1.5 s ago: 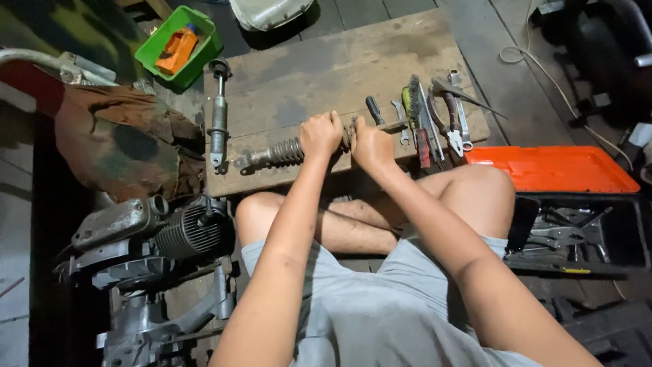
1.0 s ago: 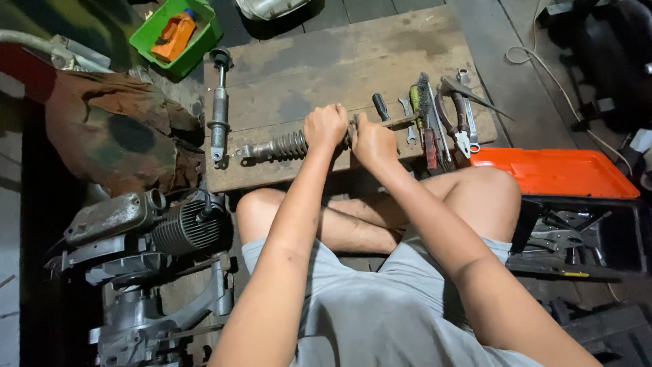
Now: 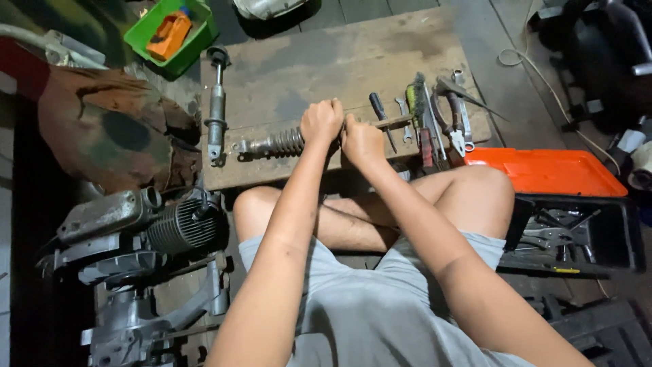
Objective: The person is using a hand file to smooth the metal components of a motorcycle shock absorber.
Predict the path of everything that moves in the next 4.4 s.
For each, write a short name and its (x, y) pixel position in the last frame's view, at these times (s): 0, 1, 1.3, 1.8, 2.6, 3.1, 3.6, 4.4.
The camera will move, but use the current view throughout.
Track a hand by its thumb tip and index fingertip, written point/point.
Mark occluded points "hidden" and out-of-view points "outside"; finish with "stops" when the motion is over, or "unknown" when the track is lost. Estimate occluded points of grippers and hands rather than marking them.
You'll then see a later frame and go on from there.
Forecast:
small thin metal tool: (345, 133) (348, 147) (348, 121) (348, 145) (347, 140) (346, 123) (381, 113) (374, 120)
left hand: (334, 101)/(332, 115) (332, 109)/(326, 118) (331, 112)/(326, 119) (330, 111)/(326, 119) (328, 109)/(325, 119) (329, 108)/(325, 118) (330, 111)/(326, 121) (350, 110)/(340, 116)
right hand: (348, 130)/(353, 127) (351, 141)/(355, 138) (348, 119)/(355, 120) (351, 141)/(355, 140) (349, 138)/(354, 137) (345, 123)/(354, 126) (379, 116)/(386, 118) (371, 121)/(371, 117)

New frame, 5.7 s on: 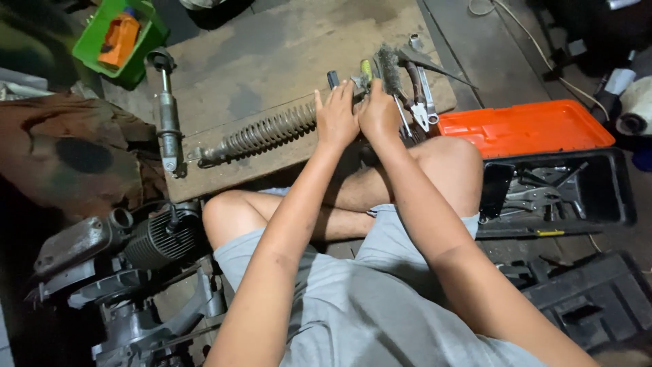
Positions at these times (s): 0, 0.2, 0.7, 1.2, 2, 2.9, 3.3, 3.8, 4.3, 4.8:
wire brush with red handle: (392, 89) (392, 89) (392, 89) (392, 89) (402, 83) (315, 100) (317, 98) (315, 95) (318, 96) (323, 98)
left hand: (357, 105)/(351, 82) (338, 112)/(332, 93) (285, 93)/(277, 102) (282, 89)/(278, 96) (280, 92)/(276, 103) (279, 94)/(276, 103) (277, 95)/(277, 104) (277, 94)/(275, 102) stops
right hand: (368, 97)/(373, 91) (370, 95)/(376, 87) (363, 115)/(364, 111) (361, 109)/(369, 97) (401, 96)/(410, 87) (322, 128)/(315, 105) (320, 125)/(312, 102) (316, 121)/(309, 98) (314, 120)/(309, 99) (316, 120)/(313, 102)

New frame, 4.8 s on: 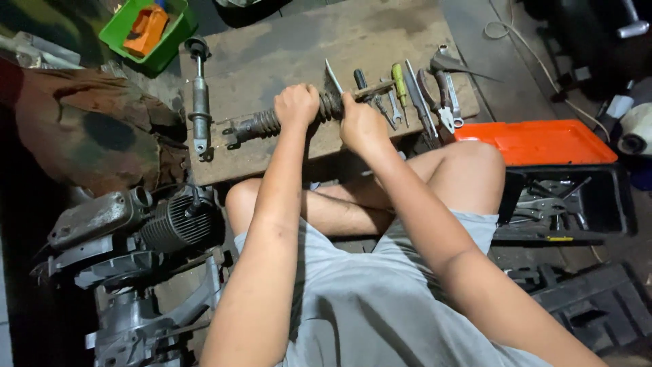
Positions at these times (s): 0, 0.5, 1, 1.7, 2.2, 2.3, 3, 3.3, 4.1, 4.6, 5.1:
left hand: (309, 87)/(307, 95) (306, 86)/(305, 94) (314, 99)/(309, 102) (314, 93)/(306, 97) (312, 85)/(306, 94) (311, 83)/(305, 93) (316, 88)/(309, 98) (317, 90)/(312, 100) (315, 88)/(312, 97) (315, 87)/(311, 97) (316, 93)/(312, 101)
right hand: (350, 115)/(347, 98) (354, 119)/(350, 100) (357, 128)/(355, 112) (356, 113)/(352, 99) (352, 116)/(350, 100) (354, 127)/(352, 112) (353, 122)/(348, 104) (353, 119)/(352, 104) (354, 114)/(353, 98) (355, 123)/(351, 107) (354, 125)/(350, 110)

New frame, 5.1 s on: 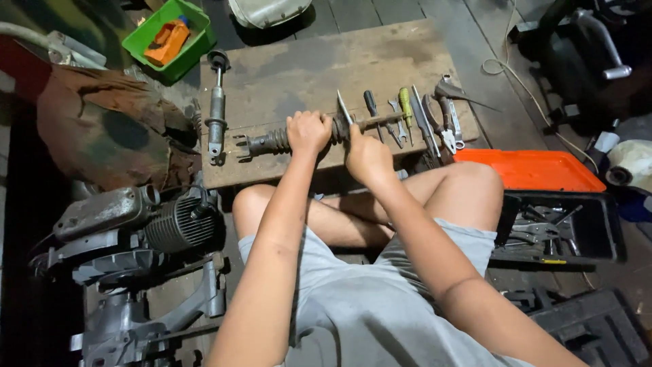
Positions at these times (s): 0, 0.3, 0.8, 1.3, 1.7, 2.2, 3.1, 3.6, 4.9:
right hand: (360, 146)/(357, 132) (360, 151)/(357, 135) (357, 147)/(353, 136) (350, 148)/(346, 137) (349, 143)/(346, 131) (349, 142)/(349, 130) (346, 140)/(345, 130) (347, 143)/(344, 138) (349, 143)/(346, 127)

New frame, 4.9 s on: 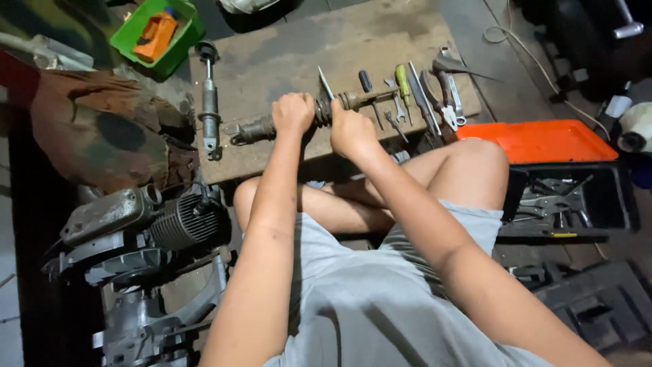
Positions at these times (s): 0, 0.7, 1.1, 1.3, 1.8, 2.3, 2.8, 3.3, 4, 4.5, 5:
left hand: (306, 94)/(303, 105) (304, 98)/(302, 108) (306, 100)/(302, 110) (305, 101)/(301, 112) (310, 104)/(301, 110) (304, 95)/(301, 105) (307, 97)/(305, 106) (308, 99)/(305, 109) (306, 95)/(304, 105) (305, 98)/(303, 108) (312, 118)/(294, 110)

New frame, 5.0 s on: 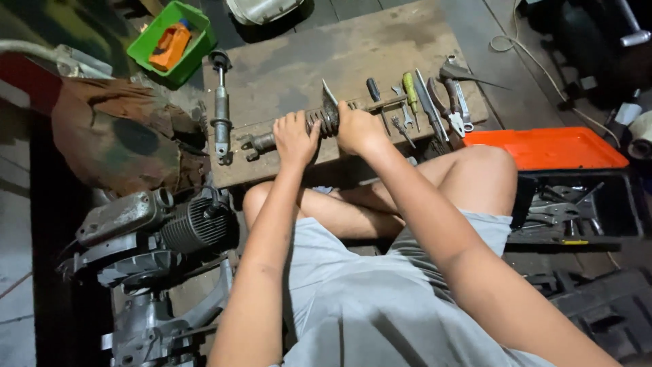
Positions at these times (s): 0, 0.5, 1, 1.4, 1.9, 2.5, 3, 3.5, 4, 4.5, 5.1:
wire brush with red handle: (345, 114) (337, 119) (339, 116) (342, 107) (339, 116) (346, 115) (340, 117) (346, 120) (339, 115) (335, 123) (335, 124)
left hand: (321, 123)/(303, 116) (305, 112)/(300, 121) (302, 111)/(300, 121) (308, 111)/(298, 120) (306, 107)/(300, 117) (308, 110)/(302, 121) (307, 107)/(303, 118) (307, 107)/(303, 117) (307, 110)/(302, 119) stops
right hand: (348, 123)/(347, 117) (340, 129)/(335, 115) (340, 131)/(341, 118) (343, 113)/(342, 101) (341, 124)/(339, 118) (350, 128)/(347, 117) (346, 132)/(341, 118) (349, 132)/(348, 121) (346, 132)/(341, 114) (341, 138)/(338, 129) (342, 139)/(337, 127)

